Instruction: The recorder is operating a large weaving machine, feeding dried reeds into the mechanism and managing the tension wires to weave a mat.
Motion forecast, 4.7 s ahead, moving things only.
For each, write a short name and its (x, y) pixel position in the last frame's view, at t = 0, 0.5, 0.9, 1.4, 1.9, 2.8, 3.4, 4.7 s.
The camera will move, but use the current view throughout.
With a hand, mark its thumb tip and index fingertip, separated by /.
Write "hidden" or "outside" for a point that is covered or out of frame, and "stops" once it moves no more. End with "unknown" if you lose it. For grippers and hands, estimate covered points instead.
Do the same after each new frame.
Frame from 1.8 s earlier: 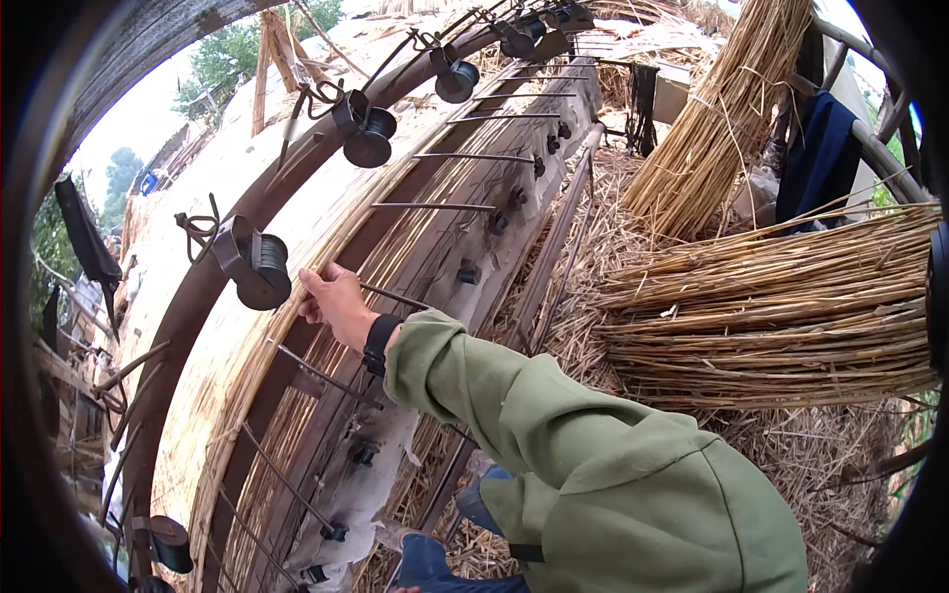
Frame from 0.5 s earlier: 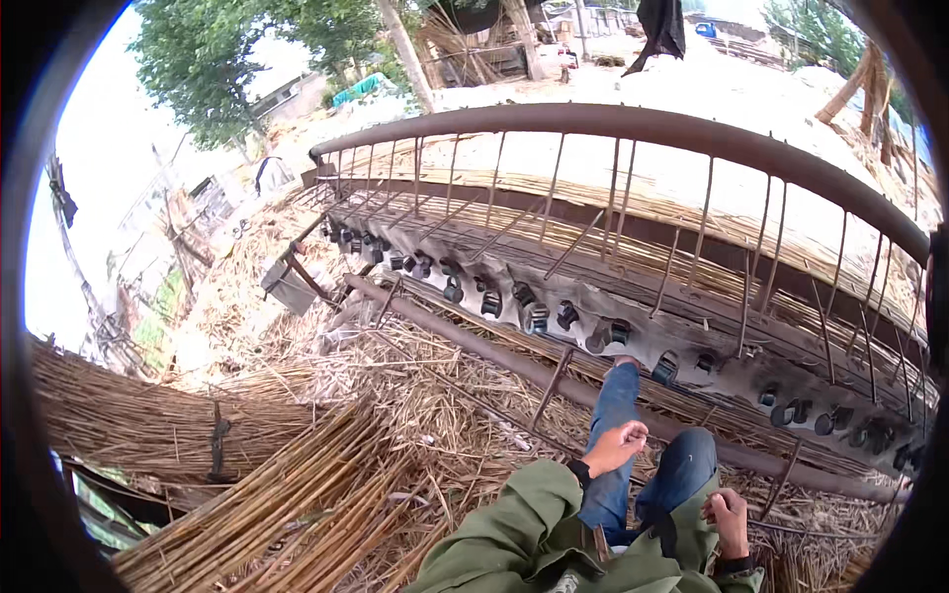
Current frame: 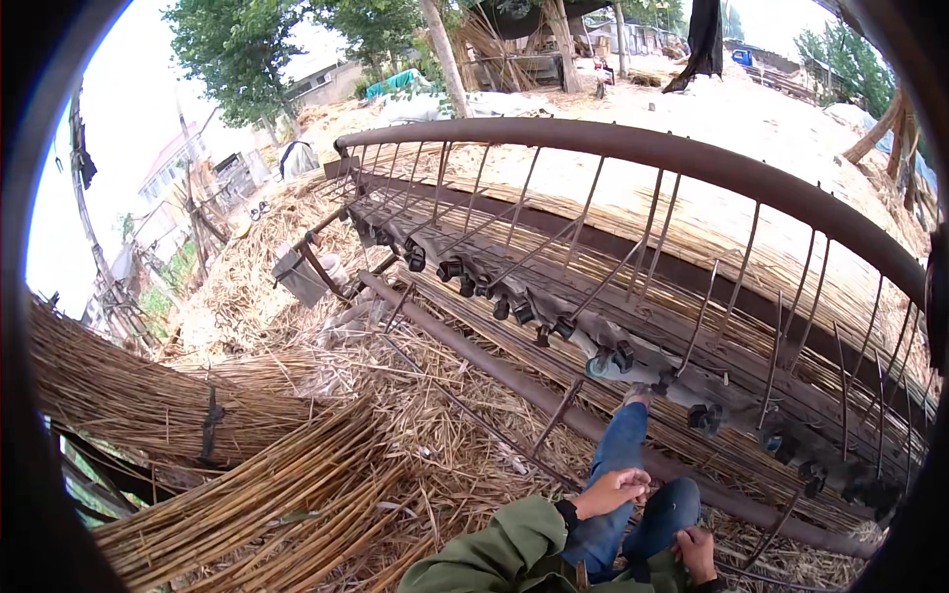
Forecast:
left hand: (642, 488)/(648, 484) outside unknown
right hand: (682, 533)/(676, 539) (648, 542)/(650, 543) (637, 556)/(641, 551) (648, 562)/(652, 559) (640, 562)/(645, 558) (646, 564)/(651, 562) (643, 561)/(649, 558) (634, 520)/(637, 506)

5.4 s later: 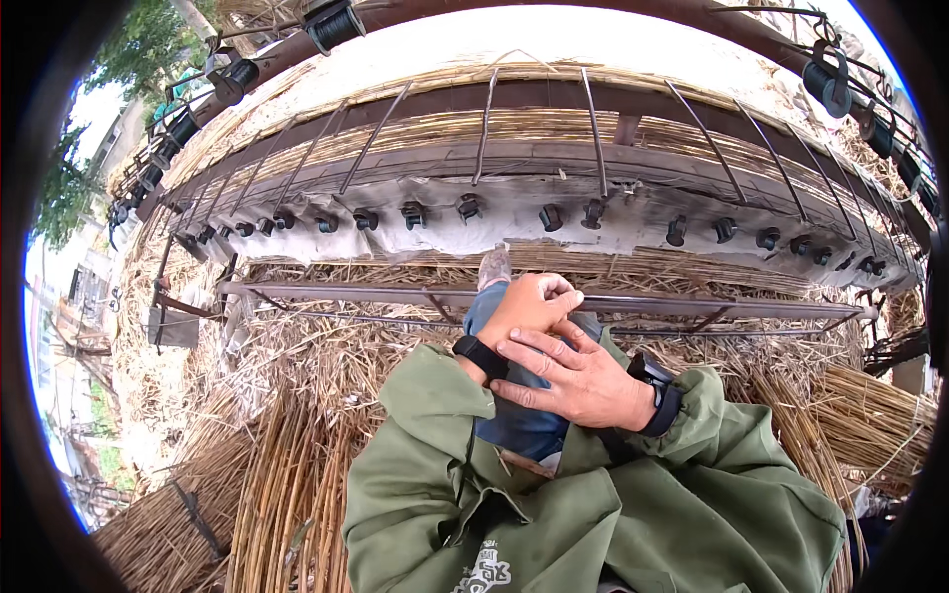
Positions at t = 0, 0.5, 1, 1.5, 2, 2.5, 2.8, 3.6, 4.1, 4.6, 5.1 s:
thin pale reed stalk: hidden hidden hidden hidden hidden (375, 147) (435, 355) (794, 226) (684, 226) (556, 80) hidden
left hand: (576, 298)/(569, 298) (475, 206)/(483, 214) (337, 247)/(360, 265) outside outside (650, 341)/(645, 285) (264, 319)/(290, 311) (439, 268)/(467, 269) (514, 299)/(523, 289) (554, 342)/(563, 334) (546, 347)/(554, 334)
right hand: (545, 398)/(516, 380) (701, 394)/(700, 390) (771, 521)/(762, 523) (784, 519)/(777, 521) (812, 507)/(807, 508) (642, 352)/(642, 343) (558, 384)/(554, 364) (752, 238)/(764, 229) (708, 240)/(714, 227) (663, 107)/(662, 89) (660, 274)/(657, 259)

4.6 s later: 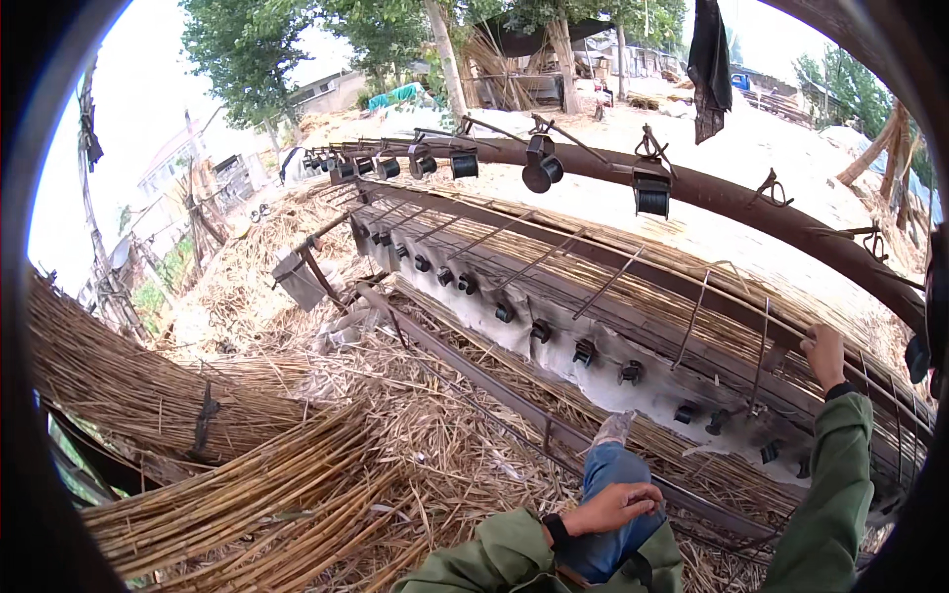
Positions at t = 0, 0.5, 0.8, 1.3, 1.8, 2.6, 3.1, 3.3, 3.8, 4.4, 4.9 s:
thick golden reed stalk: hidden hidden hidden hidden hidden hidden hidden hidden (125, 498) (105, 391) (261, 268)
left hand: (650, 503)/(659, 500) (643, 504)/(652, 497) (611, 523)/(615, 516) (621, 494)/(617, 487) (609, 504)/(607, 494) (386, 522)/(382, 516) (180, 549)/(173, 557) (175, 545)/(166, 553) (182, 476)/(186, 476) (253, 425)/(252, 423) (376, 407)/(369, 398)
right hand: (806, 346)/(811, 330) (754, 479)/(758, 466) (654, 542)/(659, 533) (635, 537)/(640, 533) (621, 540)/(630, 535) (608, 511)/(598, 495) (592, 503)/(586, 495) (593, 503)/(586, 495) (588, 503)/(583, 497) (588, 507)/(585, 500) (548, 456)/(545, 384)

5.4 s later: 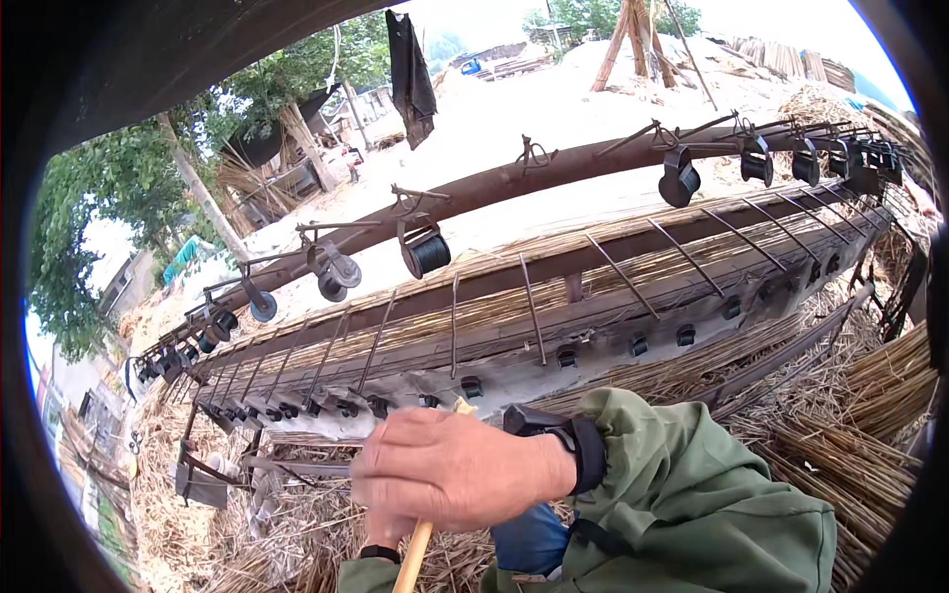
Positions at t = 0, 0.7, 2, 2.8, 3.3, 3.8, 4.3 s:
thick golden reed stalk: (423, 534) (738, 295) (432, 490) (405, 394) (717, 282) (751, 295) (696, 242)
left hand: (398, 501)/(389, 498) (531, 448)/(525, 435) (395, 501)/(393, 488) (368, 392)/(364, 378) (446, 441)/(429, 414) (512, 469)/(513, 452) (508, 469)/(510, 455)
right hand: (405, 520)/(370, 490) (885, 213)/(860, 203) (807, 312)/(795, 310) (754, 347)/(740, 337) (743, 266)/(733, 268) (761, 293)/(748, 290) (716, 229)/(707, 229)

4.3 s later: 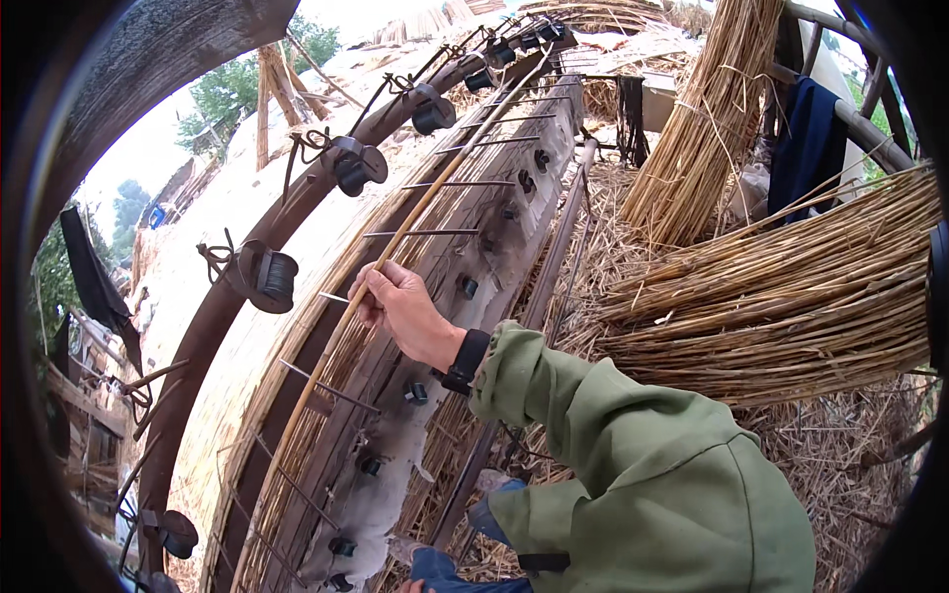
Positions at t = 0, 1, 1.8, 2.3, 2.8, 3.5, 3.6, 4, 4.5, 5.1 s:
thick golden reed stalk: (348, 314) (287, 415) (255, 495) (255, 495) (255, 495) (255, 495) hidden hidden hidden hidden
small twine spool in metal holder: hidden (364, 473) (382, 479) (382, 529) (344, 515) (344, 515) hidden hidden hidden hidden
left hand: (431, 592)/(418, 583) (439, 591)/(426, 585) (443, 583)/(431, 579) (449, 578)/(436, 575) (441, 585)/(430, 582) (429, 584)/(421, 582) (433, 579)/(424, 577) (441, 577)/(433, 576) outside (400, 579)/(391, 576)
right hand: (368, 270)/(359, 279) (320, 416)/(310, 380) (388, 489)/(373, 478) (381, 529)/(358, 513) (342, 452)/(326, 403) (301, 414)/(286, 390) (327, 403)/(306, 382) (474, 499)/(465, 496) (488, 554)/(486, 549) (594, 404)/(591, 393)

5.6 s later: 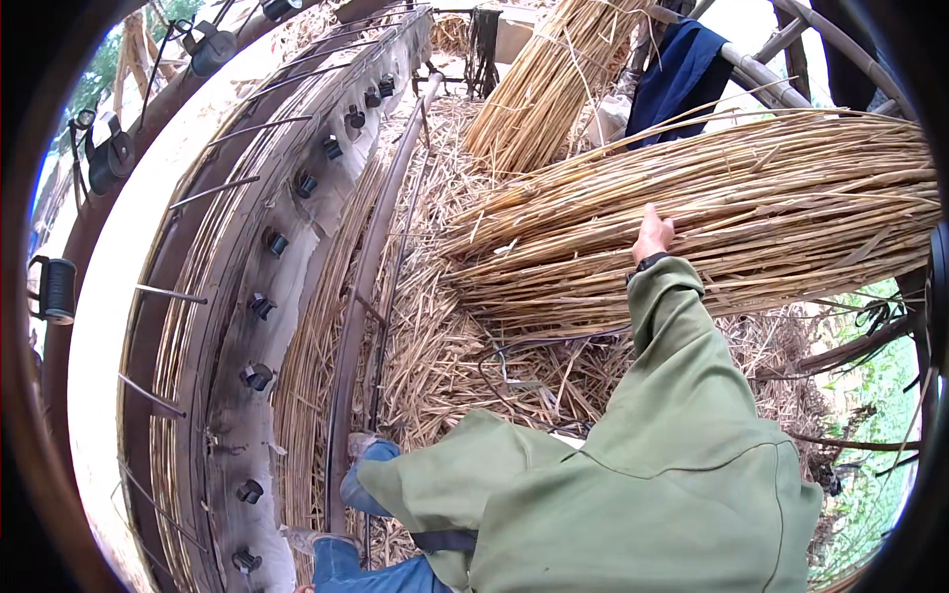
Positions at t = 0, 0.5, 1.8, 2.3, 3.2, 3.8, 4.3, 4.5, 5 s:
handful of dried reeds: hidden (654, 135) (366, 428) (364, 493) (431, 503) outside outside outside outside
left hand: (308, 589)/(304, 588) outside (318, 503)/(316, 489) (345, 501)/(279, 475) (442, 544)/(421, 531) outside (350, 588)/(340, 583) outside/(336, 589) (362, 592)/(350, 584)
right hand: (650, 203)/(661, 214) (558, 175)/(552, 177) (502, 293)/(535, 269) (391, 333)/(374, 325) (437, 417)/(429, 409) outside/(371, 583) (357, 561)/(355, 558) (351, 566)/(346, 564) (360, 571)/(352, 571)

